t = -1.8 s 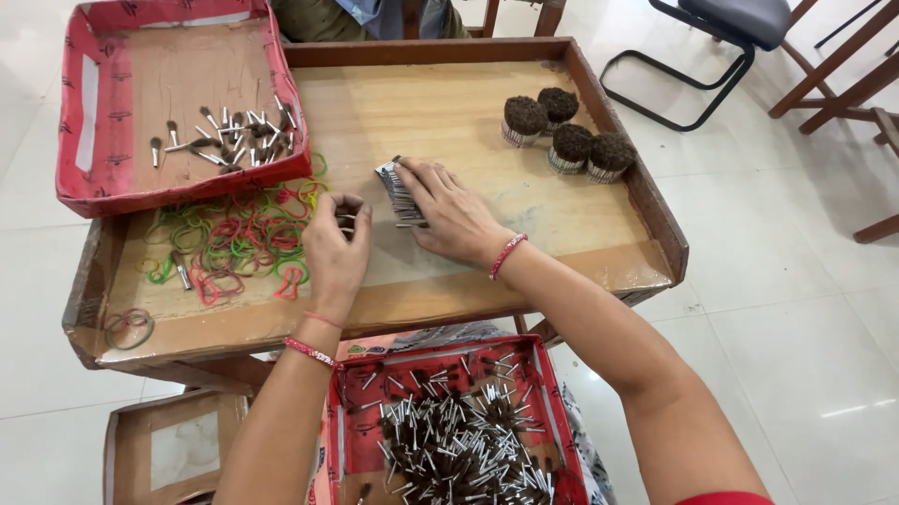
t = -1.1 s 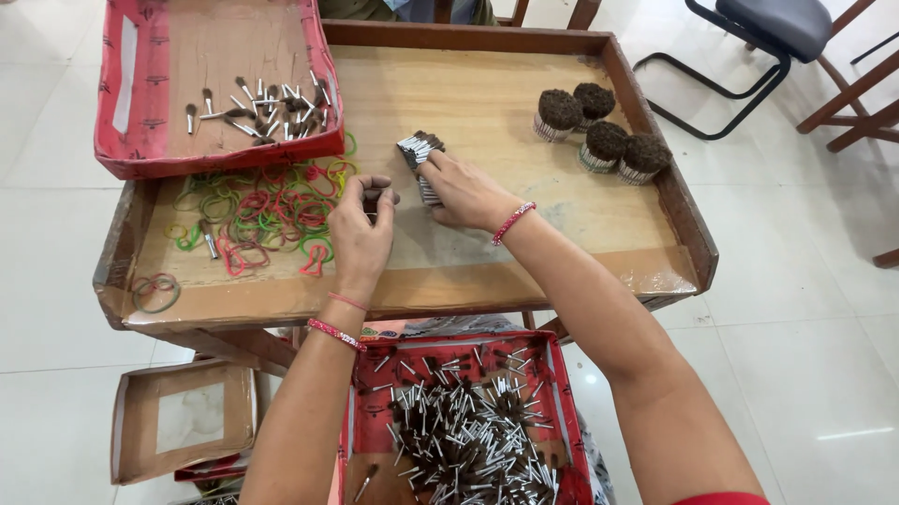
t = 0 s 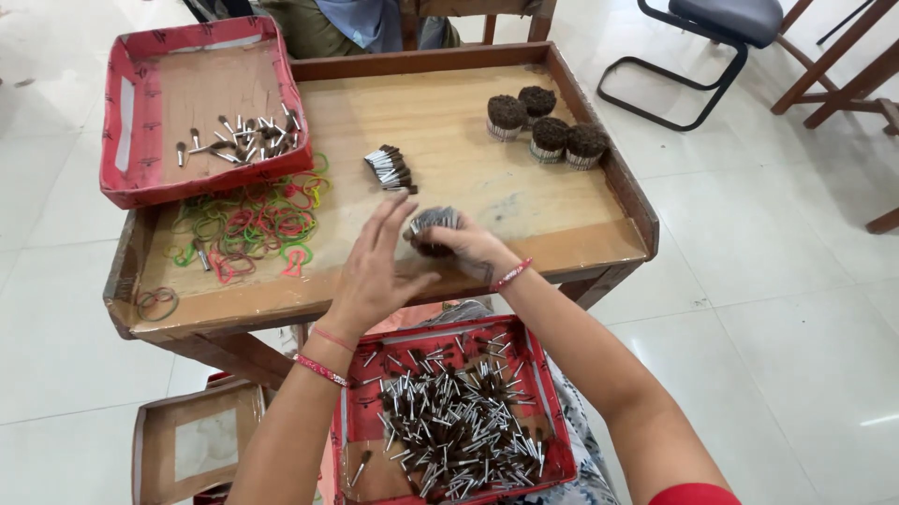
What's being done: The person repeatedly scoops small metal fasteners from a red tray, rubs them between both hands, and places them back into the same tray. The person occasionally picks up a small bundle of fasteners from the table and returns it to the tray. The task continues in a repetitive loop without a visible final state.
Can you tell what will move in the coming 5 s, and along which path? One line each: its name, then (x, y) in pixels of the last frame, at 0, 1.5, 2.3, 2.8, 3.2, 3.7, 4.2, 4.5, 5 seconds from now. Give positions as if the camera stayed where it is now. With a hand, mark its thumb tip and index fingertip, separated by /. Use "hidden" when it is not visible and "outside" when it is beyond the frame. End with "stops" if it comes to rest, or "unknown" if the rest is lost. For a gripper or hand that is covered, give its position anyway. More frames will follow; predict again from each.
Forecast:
bunch of brown brush heads with metal ferrules: (434, 229) (447, 386) hidden hidden hidden hidden hidden hidden hidden
left hand: (435, 271)/(410, 201) (433, 348)/(436, 326) (440, 339)/(432, 317) (445, 349)/(441, 325) (449, 352)/(448, 331) (462, 356)/(463, 340) (459, 355)/(463, 331) (473, 364)/(469, 336) (477, 357)/(472, 334)
right hand: (426, 230)/(418, 221) (456, 362)/(431, 358) (453, 351)/(428, 348) (455, 361)/(432, 355) (461, 355)/(437, 342) (466, 356)/(438, 344) (470, 348)/(437, 340) (472, 353)/(451, 329) (477, 345)/(452, 328)

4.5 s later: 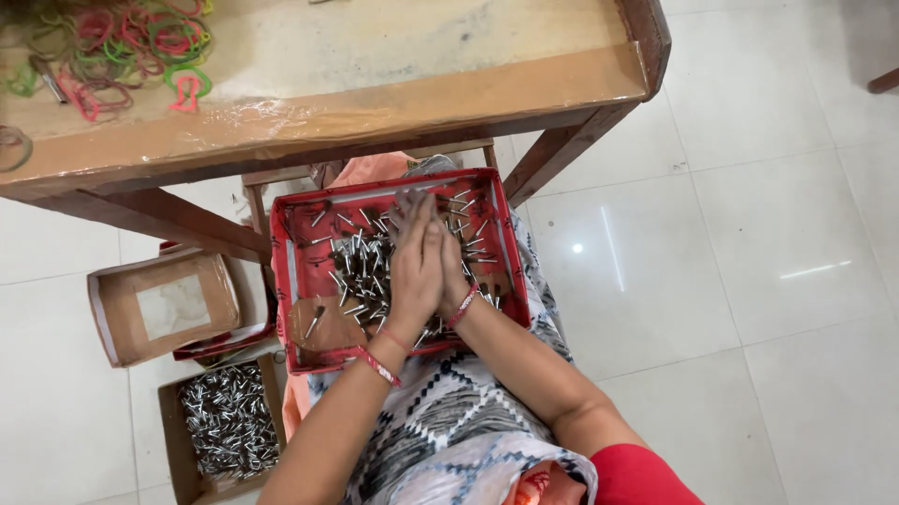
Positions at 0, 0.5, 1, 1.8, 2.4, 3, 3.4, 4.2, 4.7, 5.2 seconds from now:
bunch of brown brush heads with metal ferrules: hidden hidden (426, 239) (416, 235) (416, 241) (400, 250) hidden hidden hidden hidden
left hand: (433, 227)/(430, 195) (438, 219)/(434, 192) (403, 197)/(408, 174) (401, 269)/(395, 263) (402, 264)/(383, 259) (354, 223)/(367, 196) (410, 223)/(407, 194) (383, 203)/(377, 181) (392, 199)/(386, 172) (397, 208)/(393, 182)
right hand: (432, 213)/(408, 186) (440, 204)/(411, 184) (434, 216)/(404, 208) (447, 204)/(401, 199) (437, 207)/(408, 209) (423, 218)/(387, 219) (419, 226)/(392, 206) (405, 231)/(380, 225) (410, 221)/(383, 216) (417, 225)/(391, 219)

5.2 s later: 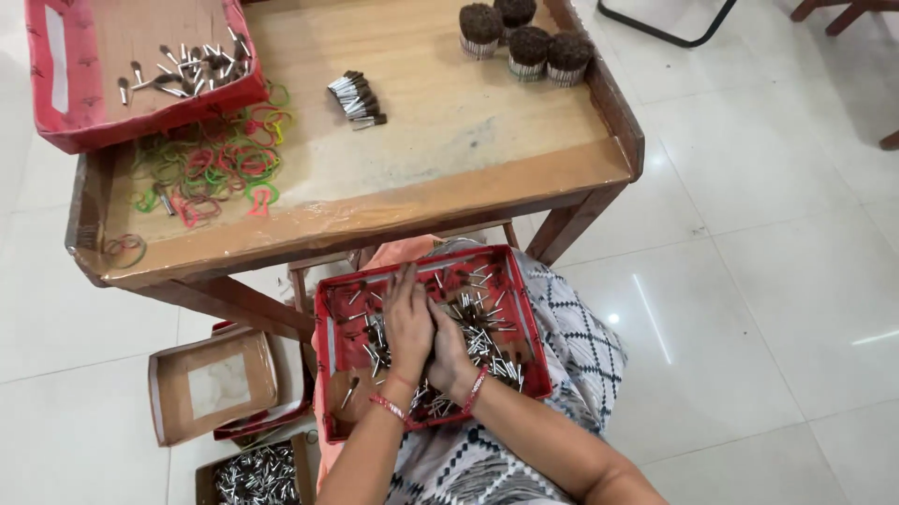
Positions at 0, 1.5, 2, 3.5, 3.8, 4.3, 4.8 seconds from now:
left hand: (417, 286)/(413, 264) (430, 277)/(425, 257) (432, 282)/(431, 262) (438, 291)/(437, 265) (448, 292)/(449, 270) (442, 294)/(441, 273) (448, 298)/(448, 273)
right hand: (437, 300)/(414, 296) (447, 283)/(420, 281) (442, 285)/(414, 280) (444, 298)/(416, 293) (455, 289)/(429, 285) (452, 297)/(426, 293) (454, 297)/(426, 297)

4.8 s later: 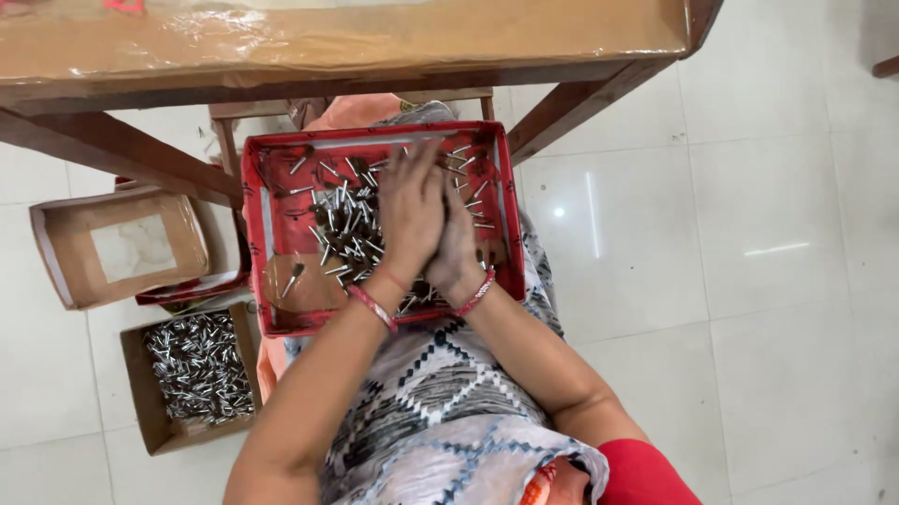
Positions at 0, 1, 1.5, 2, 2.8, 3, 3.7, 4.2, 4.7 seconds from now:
bunch of brown brush heads with metal ferrules: hidden (449, 204) (428, 203) (424, 202) (406, 213) (412, 216) hidden hidden hidden
left hand: (446, 180)/(448, 150) (446, 170)/(448, 139) (413, 242)/(405, 233) (418, 234)/(407, 228) (364, 177)/(386, 154) (371, 192)/(381, 159) (432, 174)/(431, 142) (453, 173)/(456, 141) (477, 172)/(483, 143)
right hand: (449, 179)/(412, 176) (455, 177)/(421, 164) (453, 170)/(419, 159) (449, 170)/(415, 171) (425, 178)/(395, 176) (433, 182)/(397, 177) (448, 182)/(408, 174) (473, 178)/(438, 169) (509, 171)/(463, 161)

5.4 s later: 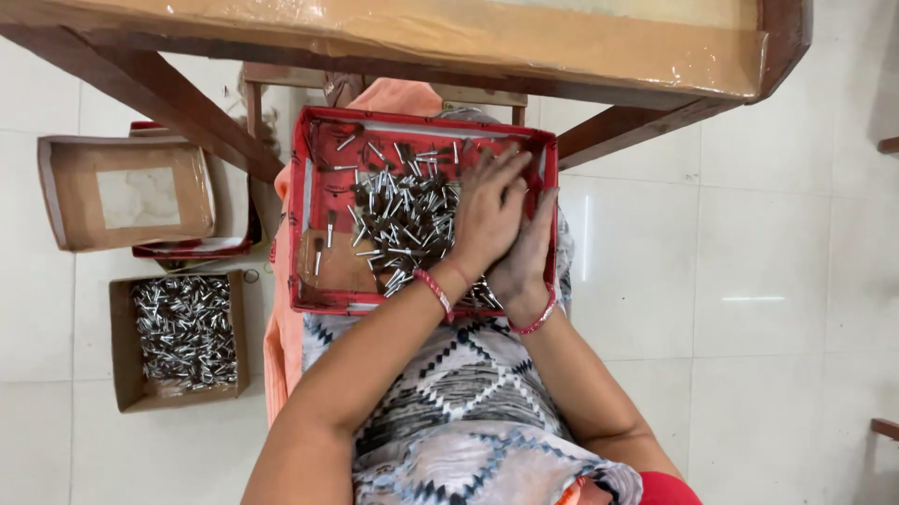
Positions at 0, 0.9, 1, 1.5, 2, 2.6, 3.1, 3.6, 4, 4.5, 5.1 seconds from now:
left hand: (521, 181)/(525, 154) (556, 225)/(563, 200) (533, 198)/(541, 174) (519, 186)/(531, 162) (516, 185)/(527, 165) (481, 162)/(490, 137) (480, 169)/(490, 141) (482, 175)/(487, 146) (508, 204)/(512, 170) (494, 187)/(499, 157) (490, 186)/(494, 156)
right hand: (557, 193)/(512, 171) (571, 204)/(517, 167) (569, 201)/(524, 182) (550, 181)/(499, 163) (543, 170)/(483, 153) (527, 176)/(483, 157) (517, 181)/(491, 163) (519, 179)/(492, 165) (535, 169)/(475, 144) (521, 166)/(462, 149) (521, 172)/(474, 153)

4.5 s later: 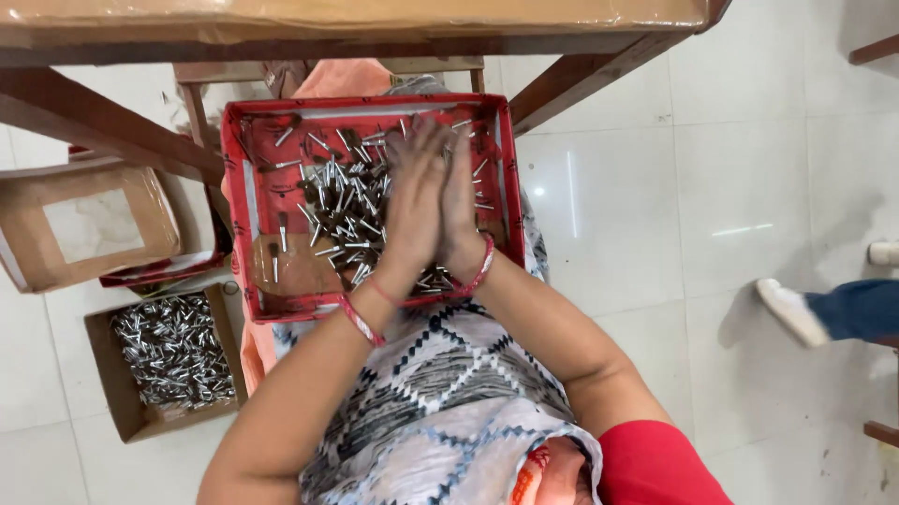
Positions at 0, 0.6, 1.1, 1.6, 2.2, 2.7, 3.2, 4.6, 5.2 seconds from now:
red cardboard tray of brush heads: (372, 203) (372, 203) (372, 203) (372, 203) (369, 178) (362, 162) (389, 174) (403, 204) (403, 204)
left hand: (438, 161)/(442, 128) (434, 160)/(436, 127) (440, 169)/(442, 133) (451, 190)/(448, 144) (433, 333)/(454, 308) (428, 297)/(442, 280) (395, 323)/(408, 301) (423, 266)/(428, 247) (457, 249)/(462, 236)
right hand: (466, 134)/(406, 125) (468, 141)/(421, 127) (469, 144)/(420, 129) (475, 154)/(418, 138) (483, 270)/(485, 259) (474, 250)/(474, 238) (490, 277)/(488, 267) (489, 253)/(483, 240) (482, 249)/(475, 237)

